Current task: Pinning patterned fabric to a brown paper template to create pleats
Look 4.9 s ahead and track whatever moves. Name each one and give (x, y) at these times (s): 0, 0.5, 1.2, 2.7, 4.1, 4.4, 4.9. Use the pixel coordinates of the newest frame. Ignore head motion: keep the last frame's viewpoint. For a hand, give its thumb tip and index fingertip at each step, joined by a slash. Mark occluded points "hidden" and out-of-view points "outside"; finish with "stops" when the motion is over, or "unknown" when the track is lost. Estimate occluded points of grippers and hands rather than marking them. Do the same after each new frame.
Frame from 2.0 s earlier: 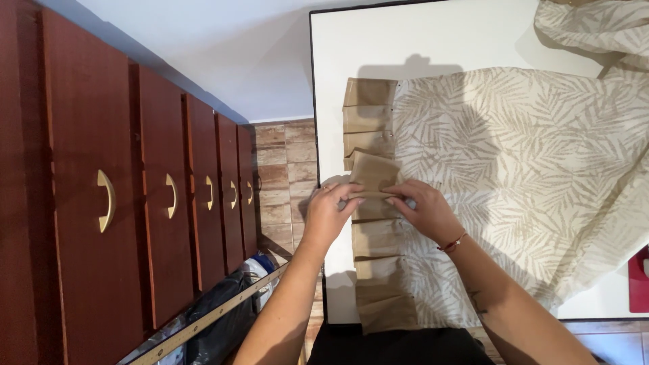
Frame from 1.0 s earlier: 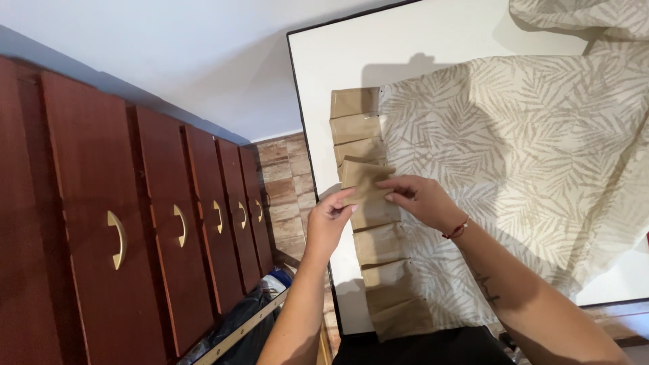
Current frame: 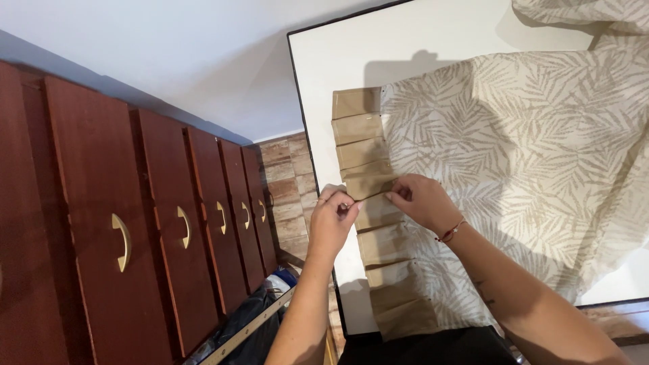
leaf-patterned fabric with brown pleated trim: (473, 173) (473, 173) (473, 177) (495, 172) (487, 174) stops
left hand: (362, 204)/(353, 205) (359, 203)/(352, 207) (356, 203)/(348, 202) (390, 218)/(396, 197) (405, 223)/(398, 202) (404, 220)/(399, 200) (393, 214)/(389, 199)
right hand: (389, 198)/(394, 195) (387, 196)/(395, 196) (389, 197)/(399, 200) (434, 188)/(440, 184) (413, 191)/(408, 191) (413, 192)/(406, 197) (408, 189)/(403, 192)

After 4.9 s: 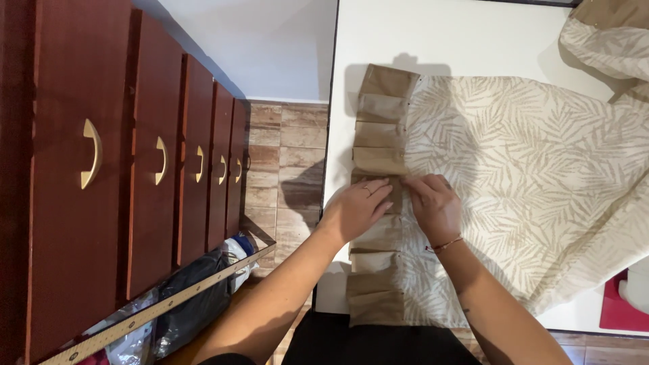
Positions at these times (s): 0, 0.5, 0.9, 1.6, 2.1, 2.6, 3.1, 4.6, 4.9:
leaf-patterned fabric with brown pleated trim: (485, 188) (484, 186) (484, 187) (505, 191) (505, 191) (505, 191) (505, 191) (494, 185) (493, 186)
left hand: (390, 203)/(390, 188) (389, 200)/(392, 191) (388, 202)/(393, 190) (381, 209)/(385, 176) (422, 286)/(405, 252) outside/(316, 350) outside/(358, 347) (390, 184)/(393, 171) (387, 180)/(392, 169)
right hand: (411, 183)/(406, 184) (408, 184)/(402, 182) (410, 187)/(410, 179) (454, 221)/(461, 193) (503, 284)/(512, 251) (562, 303)/(554, 284) (544, 315)/(539, 289) (408, 160)/(413, 153) (447, 161)/(452, 154)

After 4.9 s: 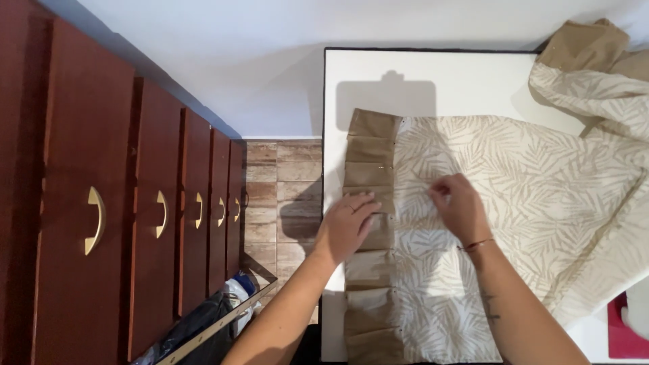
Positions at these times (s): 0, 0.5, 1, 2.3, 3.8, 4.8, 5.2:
left hand: (372, 216)/(376, 206) (365, 210)/(358, 189) (354, 196)/(354, 178) (346, 179)/(344, 176) (356, 186)/(352, 176) (362, 194)/(362, 172) (348, 198)/(339, 179)
right hand: (429, 194)/(433, 188) (394, 202)/(400, 182) (396, 191)/(399, 171) (382, 186)/(387, 182) (383, 184)/(387, 182) (385, 182)/(386, 168) (378, 196)/(388, 181)

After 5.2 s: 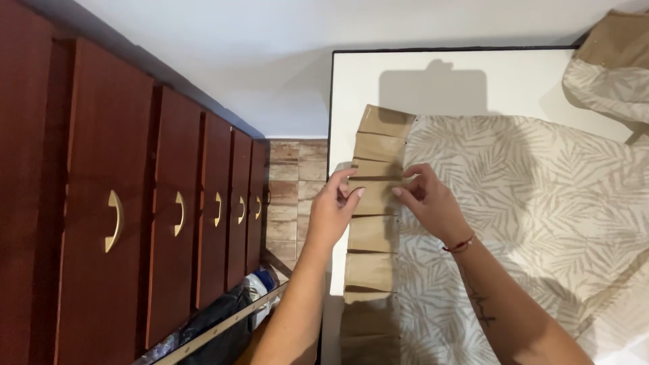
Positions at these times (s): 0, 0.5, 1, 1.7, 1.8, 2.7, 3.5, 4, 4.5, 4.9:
leaf-patterned fabric with brown pleated trim: (489, 223) (495, 225) (499, 227) (502, 230) (503, 231) (498, 229) (499, 229) (495, 226) stops
left hand: (362, 193)/(354, 174) (367, 191)/(373, 176) (370, 198)/(370, 181) (369, 199)/(366, 195) (374, 203)/(369, 198) (365, 192)/(365, 187) (363, 192)/(365, 183) (392, 218)/(399, 204) stops
right hand: (394, 194)/(406, 179) (403, 198)/(403, 172) (397, 201)/(397, 180) (402, 201)/(399, 197) (402, 202)/(399, 198) (401, 196)/(402, 199) (396, 198)/(403, 195) (404, 187)/(406, 182) (404, 166)/(408, 166) (395, 183)/(397, 174)

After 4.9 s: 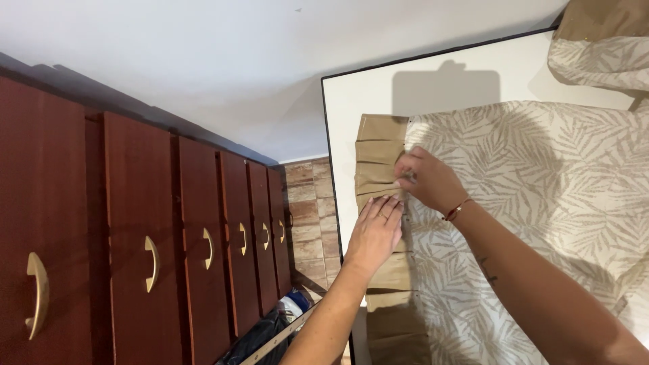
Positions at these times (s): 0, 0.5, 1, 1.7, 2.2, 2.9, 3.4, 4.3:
left hand: (399, 222)/(403, 205) (398, 221)/(404, 203) (398, 222)/(406, 203) (401, 216)/(408, 198) (413, 213)/(412, 200) (414, 215)/(411, 198) (401, 212)/(401, 199) (397, 209)/(399, 203)
right hand: (398, 185)/(398, 176) (398, 168)/(398, 161) (422, 154)/(421, 143) (464, 194)/(464, 185) (422, 189)/(418, 187) (430, 191)/(421, 194) (418, 191)/(413, 190) (411, 193)/(406, 190)

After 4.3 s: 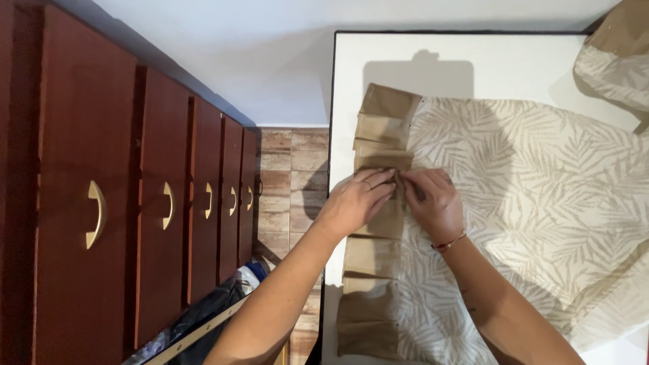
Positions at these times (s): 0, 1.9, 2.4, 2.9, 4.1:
leaf-patterned fabric with brown pleated trim: (489, 207) (521, 218) (522, 212) (519, 210) (515, 243)
left hand: (389, 195)/(392, 189) (341, 303)/(323, 281) (368, 305)/(356, 306) (391, 316)/(367, 294) outside

